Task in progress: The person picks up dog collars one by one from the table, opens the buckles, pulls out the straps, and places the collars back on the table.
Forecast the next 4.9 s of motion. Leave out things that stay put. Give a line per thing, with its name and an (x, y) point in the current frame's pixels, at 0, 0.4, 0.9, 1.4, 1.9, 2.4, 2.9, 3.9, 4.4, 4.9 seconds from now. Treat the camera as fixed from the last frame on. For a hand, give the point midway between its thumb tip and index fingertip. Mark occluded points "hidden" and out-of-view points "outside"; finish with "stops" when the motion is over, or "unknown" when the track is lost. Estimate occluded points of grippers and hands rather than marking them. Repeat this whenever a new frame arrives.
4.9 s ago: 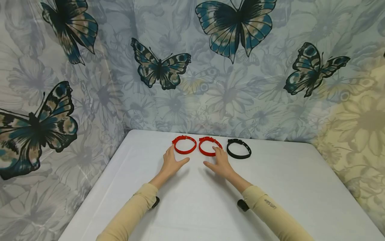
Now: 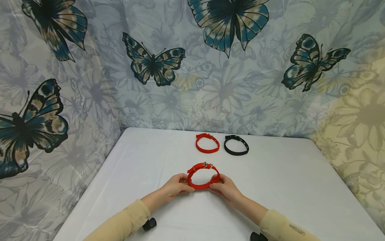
red dog collar: (203, 176) (205, 183) (205, 190) stops
left hand: (198, 186) (199, 192) (198, 195) (198, 193) (198, 190) (198, 190) (198, 189) (199, 188) stops
right hand: (216, 182) (217, 191) (222, 194) (223, 196) (223, 197) (224, 193) (224, 193) (224, 189) stops

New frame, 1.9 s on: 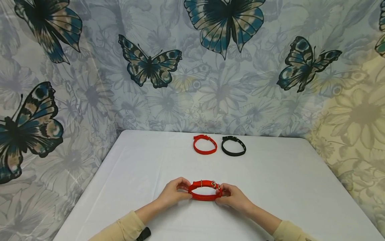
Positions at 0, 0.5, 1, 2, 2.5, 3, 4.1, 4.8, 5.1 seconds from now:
left hand: (197, 192) (196, 191) (196, 191) (198, 190) (198, 189) (199, 188) (201, 189) (204, 187) (205, 187)
right hand: (221, 197) (223, 194) (222, 194) (223, 190) (222, 190) (221, 190) (220, 187) (219, 186) (217, 185)

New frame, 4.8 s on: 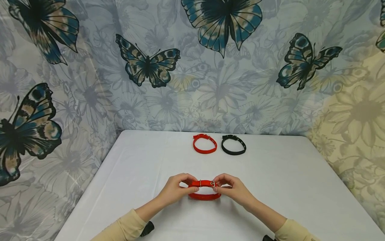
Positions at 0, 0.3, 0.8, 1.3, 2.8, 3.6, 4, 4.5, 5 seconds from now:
right hand: (218, 186) (216, 185) (214, 185) (214, 185) (210, 187) (211, 187) (212, 186) (211, 186) (208, 187)

